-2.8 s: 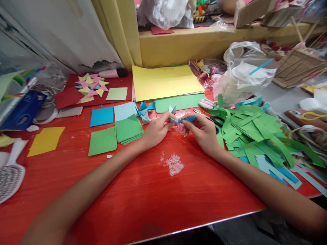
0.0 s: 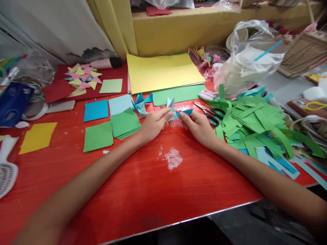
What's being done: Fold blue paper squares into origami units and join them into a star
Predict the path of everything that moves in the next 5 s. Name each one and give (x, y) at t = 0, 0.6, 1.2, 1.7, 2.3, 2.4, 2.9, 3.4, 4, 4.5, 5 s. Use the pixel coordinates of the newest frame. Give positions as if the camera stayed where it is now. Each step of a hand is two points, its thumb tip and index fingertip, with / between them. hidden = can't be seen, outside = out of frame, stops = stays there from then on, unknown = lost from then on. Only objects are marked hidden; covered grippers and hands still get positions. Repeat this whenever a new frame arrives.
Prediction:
light blue origami unit: (173, 116) (174, 117) (172, 116) (163, 114) (163, 112) (161, 110) (163, 116) (165, 121) (163, 114) (168, 123) (167, 122)
blue origami unit: (186, 112) (185, 114) (182, 114) (172, 105) (171, 105) (169, 103) (168, 104) (172, 110) (167, 101) (177, 115) (175, 112)
light blue origami unit: (170, 103) (170, 103) (170, 103) (170, 103) (179, 108) (179, 111) (173, 117) (179, 116) (179, 115) (182, 123) (192, 121)
left hand: (175, 112)/(173, 124) (176, 115)/(174, 125) (180, 118)/(175, 124) (170, 109)/(167, 113) (169, 109)/(168, 109) (170, 109)/(168, 108) (171, 110)/(168, 109) (172, 116)/(171, 114) (166, 107)/(165, 106) (178, 121)/(176, 119) (175, 116)/(173, 116)
right hand: (179, 114)/(186, 124) (178, 115)/(184, 127) (178, 114)/(183, 128) (176, 106)/(175, 101) (182, 109)/(187, 110) (181, 113)/(185, 113) (176, 114)/(175, 113) (176, 112)/(173, 120) (176, 113)/(174, 115) (180, 107)/(179, 127) (207, 93)/(191, 121)

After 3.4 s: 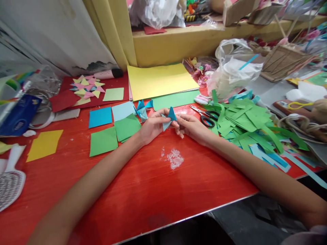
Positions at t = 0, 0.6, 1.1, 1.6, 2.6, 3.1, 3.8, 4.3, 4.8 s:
light blue origami unit: (166, 124) (164, 118) (169, 126) (168, 125) (167, 117) stops
blue origami unit: (172, 114) (167, 106) (177, 119) (175, 115) (174, 117) (172, 115) stops
light blue origami unit: (178, 119) (178, 118) (182, 125) (191, 123) (181, 122) (179, 118) (187, 108) (186, 110) (186, 113)
left hand: (173, 119)/(172, 118) (167, 111)/(165, 110) (178, 123)/(176, 122) (175, 119)/(173, 119) (175, 118)/(174, 115) (174, 118)/(173, 116) (173, 116)/(172, 112) (174, 115)/(170, 114) (175, 116)/(171, 115)
right hand: (175, 116)/(173, 123) (176, 117)/(174, 118) (179, 111)/(178, 129) (202, 98)/(190, 124) (179, 112)/(178, 117) (177, 117)/(177, 113) (184, 110)/(180, 110) (183, 112)/(178, 112) (183, 115)/(176, 113)

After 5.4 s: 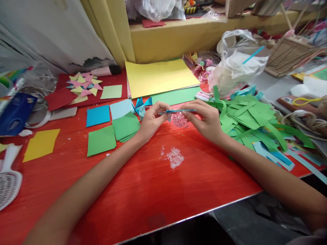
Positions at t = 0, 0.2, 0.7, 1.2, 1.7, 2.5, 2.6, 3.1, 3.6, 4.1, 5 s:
light blue origami unit: (167, 116) (168, 115) (168, 117) (169, 119) (169, 120) (170, 120) (170, 120) (170, 122) stops
blue origami unit: (171, 112) (171, 111) (171, 112) (171, 112) (172, 111) (171, 114) (171, 114) (172, 116) (173, 116) stops
left hand: (173, 114)/(170, 113) (173, 114)/(170, 113) (174, 115)/(170, 113) (174, 115)/(172, 112) (175, 115)/(172, 112) (175, 117)/(178, 113) (175, 117)/(178, 113) (173, 118)/(179, 112) (173, 118)/(180, 113) (173, 117)/(179, 112) (175, 120)/(181, 115)
right hand: (183, 113)/(178, 110) (184, 113)/(178, 110) (183, 114)/(177, 112) (183, 112)/(178, 110) (183, 112)/(179, 111) (183, 115)/(177, 114) (183, 115)/(177, 114) (182, 116)/(176, 115) (184, 116)/(176, 116) (182, 112)/(179, 115) (181, 111)/(188, 122)

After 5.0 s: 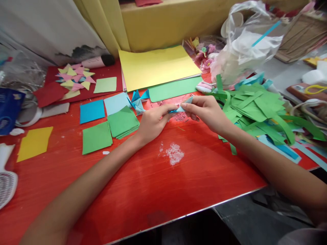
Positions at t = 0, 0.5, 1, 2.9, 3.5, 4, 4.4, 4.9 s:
light blue origami unit: (170, 117) (169, 118) (168, 123) (164, 125) (160, 122) (159, 119) (163, 120) (158, 116)
blue origami unit: (173, 112) (173, 111) (173, 107) (167, 114) (162, 111) (160, 108) (164, 109) (158, 106)
light blue origami unit: (185, 104) (186, 105) (185, 105) (170, 103) (165, 99) (161, 96) (164, 97) (162, 95)
blue origami unit: (146, 95) (146, 95) (146, 95) hidden (154, 78) (155, 90) (167, 103) (179, 97)
left hand: (174, 114)/(180, 108) (175, 114)/(180, 109) (177, 111)/(177, 104) (171, 109)/(168, 107) (165, 104)/(164, 103) (160, 100)/(160, 98) (165, 102)/(165, 103) (165, 98)/(163, 101)
right hand: (180, 104)/(188, 116) (181, 107)/(181, 112) (183, 106)/(184, 113) unknown

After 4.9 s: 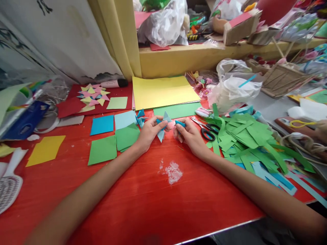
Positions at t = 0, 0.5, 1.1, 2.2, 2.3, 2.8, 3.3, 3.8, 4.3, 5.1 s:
light blue origami unit: (161, 135) (161, 139) (160, 137) (170, 130) hidden hidden hidden hidden hidden (172, 138)
blue origami unit: (162, 127) (164, 130) (162, 129) (165, 125) (165, 126) hidden hidden hidden hidden (166, 133)
light blue origami unit: (166, 118) (170, 123) (166, 120) (169, 125) (169, 125) (169, 127) (169, 127) (169, 127) (171, 128) (174, 131)
blue origami unit: (180, 124) (179, 121) (179, 122) (184, 120) (186, 119) (184, 125) (184, 126) (183, 126) (184, 125) (186, 125)
left hand: (169, 121)/(167, 122) (170, 122)/(168, 125) (168, 123)/(165, 121) (171, 127)/(171, 124) (171, 128)/(172, 125) (172, 129)/(173, 127) (173, 129)/(173, 127) (172, 129)/(174, 127) (173, 130)/(174, 128) (177, 134)/(178, 131)
right hand: (177, 124)/(176, 127) (175, 125)/(173, 123) (177, 126)/(173, 124) (182, 124)/(182, 120) (183, 124)/(182, 122) (182, 130)/(180, 125) (182, 130)/(180, 126) (182, 129)/(181, 126) (182, 128)/(182, 126) (184, 127)/(186, 127)

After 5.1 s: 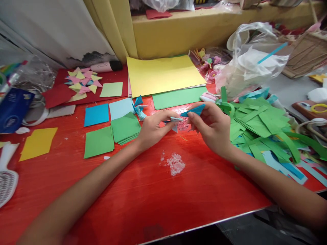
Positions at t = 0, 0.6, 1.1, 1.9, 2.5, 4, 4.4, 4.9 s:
light blue origami unit: (174, 128) (173, 127) (173, 127) (173, 126) (165, 131) (164, 132) (163, 136) (167, 136)
blue origami unit: (167, 122) (166, 121) (165, 120) (166, 120) (166, 122) (162, 124) (163, 127) (164, 128)
light blue origami unit: (176, 119) (174, 118) (173, 117) (173, 118) (173, 113) (165, 108) (166, 114) (166, 114)
blue origami unit: (194, 111) (192, 113) (190, 117) (190, 117) (185, 112) (173, 109) (173, 117) (175, 112)
light blue origami unit: (139, 110) (139, 110) (139, 110) (139, 110) (139, 110) (139, 110) (140, 109) (173, 76)
left hand: (180, 122)/(180, 119) (178, 121)/(178, 118) (176, 120)/(177, 119) (175, 121)/(178, 117) (174, 117)/(172, 109) (170, 113)/(167, 106) (176, 117)/(172, 114) (173, 117)/(171, 111)
right hand: (188, 115)/(190, 114) (187, 117)/(186, 113) (187, 120)/(184, 117) (188, 120)/(182, 117) (181, 115)/(185, 125) (136, 103)/(137, 98) (140, 110)/(145, 108) (167, 83)/(171, 82)

